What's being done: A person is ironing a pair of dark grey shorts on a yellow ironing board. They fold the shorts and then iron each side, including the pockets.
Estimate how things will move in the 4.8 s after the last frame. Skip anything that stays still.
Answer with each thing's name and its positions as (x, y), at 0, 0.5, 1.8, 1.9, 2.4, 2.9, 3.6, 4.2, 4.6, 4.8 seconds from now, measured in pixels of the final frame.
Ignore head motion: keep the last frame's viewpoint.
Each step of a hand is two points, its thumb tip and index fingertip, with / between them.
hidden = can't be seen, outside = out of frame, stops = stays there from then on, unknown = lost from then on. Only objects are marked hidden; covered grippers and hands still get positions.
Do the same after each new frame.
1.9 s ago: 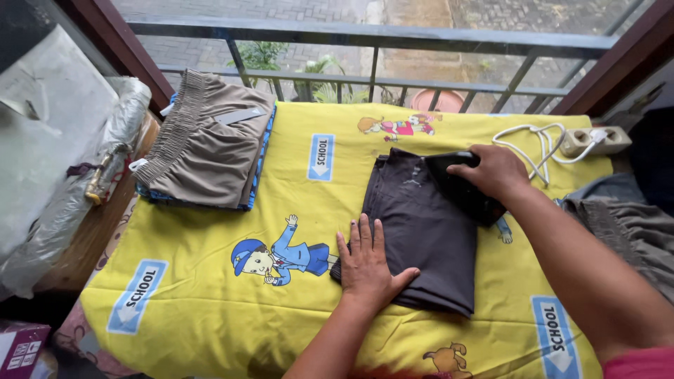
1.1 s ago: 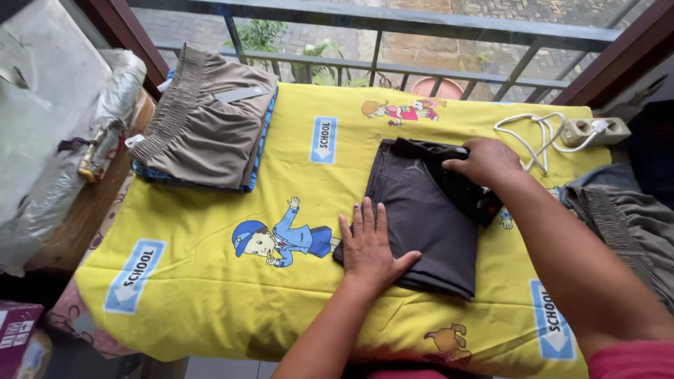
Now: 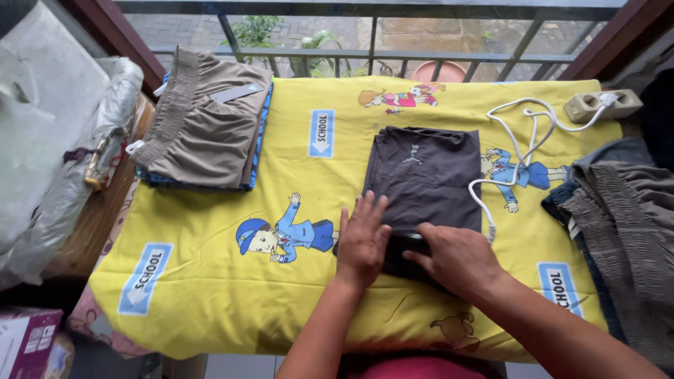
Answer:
black clothes iron: (419, 253) (494, 172) (555, 141) (555, 141) (555, 141) (555, 141) (538, 152) (489, 171) (451, 185) (453, 204)
dark grey shorts: (423, 195) (427, 204) (418, 113) (400, 144) (404, 203) (399, 200) (404, 202) (395, 199) stops
blue clothing tag: hidden hidden hidden (396, 112) (402, 164) stops
left hand: (390, 227)/(385, 198) (395, 240)/(366, 194) (333, 125)/(346, 119) (338, 165)/(351, 163) (349, 250)/(348, 232) (347, 148)/(338, 144) (417, 225)/(396, 180) (426, 240)/(401, 191) stops
right hand: (408, 257)/(423, 240) (479, 149)/(501, 144) (446, 109)/(464, 101) (456, 156)/(467, 142) (484, 235)/(478, 234) (450, 160)/(457, 156) (485, 161)/(505, 134) (476, 148)/(484, 125) (439, 157)/(453, 141) (445, 188)/(456, 168)

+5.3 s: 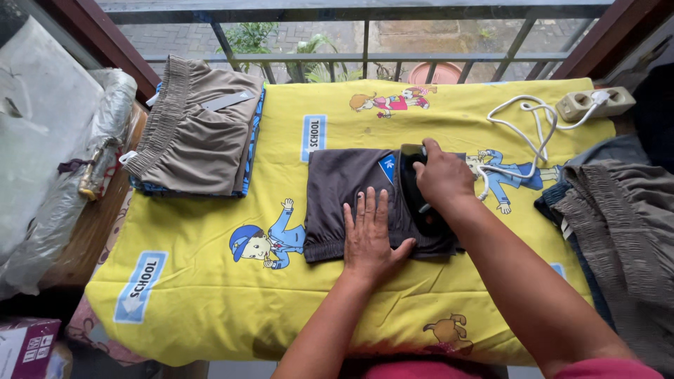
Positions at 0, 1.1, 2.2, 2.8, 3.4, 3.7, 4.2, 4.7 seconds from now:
black clothes iron: (427, 189) (317, 190) (366, 242) (467, 205) (515, 169) (498, 157) stops
dark grey shorts: (383, 204) (377, 209) (393, 211) (386, 214) (397, 212) (386, 212) (341, 224) (347, 228)
blue clothing tag: (388, 167) (388, 167) (388, 167) (388, 167) (388, 167) (388, 167) (360, 195) (367, 196)
left hand: (412, 246)/(384, 192) (340, 235)/(299, 204) (313, 224)/(288, 208) (331, 219)/(330, 220) (344, 240)/(330, 220) (323, 229)/(321, 214) (275, 221)/(254, 226) (352, 278)/(351, 268)
right hand: (416, 164)/(427, 143) (319, 177)/(314, 152) (366, 246)/(344, 226) (462, 193)/(463, 167) (488, 159)/(502, 141) (436, 237)/(449, 220) (360, 191)/(361, 178) (310, 192)/(313, 176)

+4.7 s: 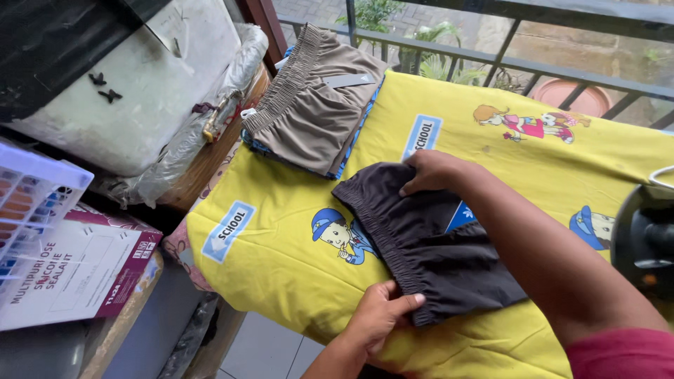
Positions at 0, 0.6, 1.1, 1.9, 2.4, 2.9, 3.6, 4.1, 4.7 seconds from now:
dark grey shorts: (432, 244) (453, 231) (425, 192) (427, 179) (419, 234) (414, 180) (340, 106) (308, 102) (315, 100)
blue clothing tag: (461, 217) (482, 214) (457, 204) hidden hidden hidden (364, 116) (328, 79) (328, 79)
left hand: (424, 299)/(424, 287) (414, 295)/(394, 257) (377, 238)/(376, 225) (356, 237)/(351, 200) (364, 248)/(360, 237) (354, 211)/(351, 196) (293, 127)/(286, 119) (250, 104)/(214, 90) (324, 123)/(286, 84)
right hand: (403, 194)/(409, 177) (447, 163)/(441, 152) (466, 132)/(466, 114) (467, 177)/(473, 147) (455, 194)/(457, 186) (474, 109)/(486, 95) (352, 25)/(351, 12) (312, 27)/outside (306, 44)/(314, 27)

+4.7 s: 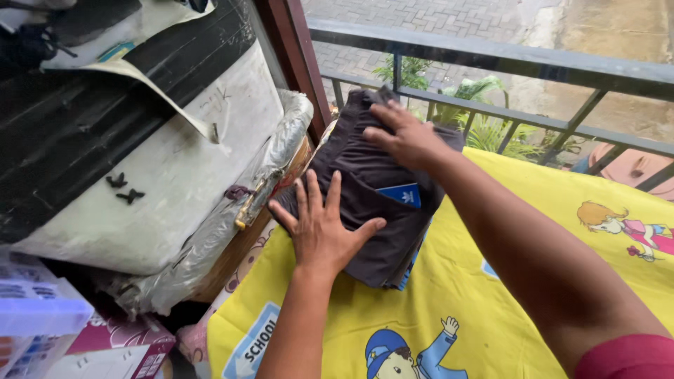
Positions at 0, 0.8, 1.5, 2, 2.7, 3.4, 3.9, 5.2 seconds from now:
blue clothing tag: (401, 195) (390, 187) (391, 195) (399, 197) stops
left hand: (382, 227)/(336, 174) (388, 237)/(338, 174) (385, 228)/(333, 175) (385, 230)/(333, 176) (485, 335)/(446, 278) outside outside (604, 358)/(622, 347)
right hand: (364, 130)/(371, 106) (399, 177)/(410, 181) (370, 168)/(387, 141) (389, 145)/(397, 126) (458, 290)/(473, 248) outside outside outside

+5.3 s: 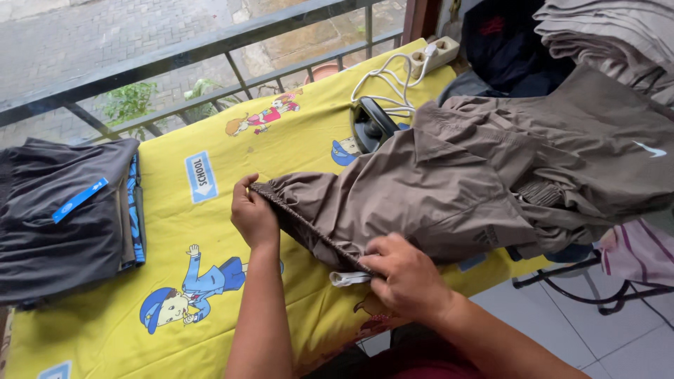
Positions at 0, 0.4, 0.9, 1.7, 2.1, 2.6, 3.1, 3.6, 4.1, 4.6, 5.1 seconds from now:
taupe Adidas shorts: (416, 192) (359, 233) (339, 248) (288, 210) (290, 218) (227, 108) (281, 195) (292, 214) (300, 213) (285, 212) (281, 216)
left hand: (249, 196)/(257, 177) (217, 190)/(222, 186) (234, 238)/(232, 228) (229, 289)/(186, 250) (224, 298)/(201, 263) (93, 141)/(87, 134) (185, 294)/(195, 273) (260, 215)/(235, 194) (280, 230)/(226, 204) (298, 239)/(296, 241) (301, 230)/(297, 226)
right hand: (374, 277)/(361, 267) (297, 300)/(292, 304) (378, 211)/(380, 189) (403, 227)/(375, 214) (398, 180)/(384, 174) (356, 42)/(343, 29) (397, 205)/(377, 200) (340, 146)/(322, 136) (334, 123)/(340, 118) (386, 197)/(369, 195) (363, 202)/(355, 202)

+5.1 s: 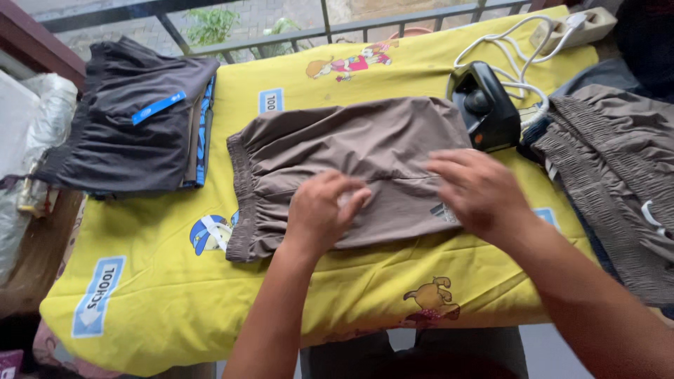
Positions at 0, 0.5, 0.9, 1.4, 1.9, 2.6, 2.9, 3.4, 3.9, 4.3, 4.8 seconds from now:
black clothes iron: (483, 105) (483, 105) (483, 105) (483, 105) (483, 105) (483, 105) (483, 105) (483, 105) (486, 108) (453, 148) (423, 187)
taupe Adidas shorts: (353, 174) (353, 179) (360, 180) (357, 178) (352, 177) (348, 180) (349, 180) (361, 178) (363, 182) stops
left hand: (369, 194)/(365, 189) (352, 161)/(333, 136) (296, 123)/(289, 128) (373, 211)/(348, 156) (385, 223)/(356, 162) (372, 172)/(378, 173) (434, 237)/(423, 201) (442, 233)/(445, 219) (425, 209)/(421, 174) (405, 232)/(357, 163) (404, 236)/(350, 164)
right hand: (445, 182)/(434, 180) (386, 140)/(396, 118) (378, 134)/(404, 92) (384, 126)/(414, 103) (381, 161)/(398, 126) (472, 200)/(483, 182) (469, 164)/(471, 166) (492, 160)/(503, 153) (480, 97)/(487, 81) (426, 127)/(453, 112) (448, 130)/(436, 109)

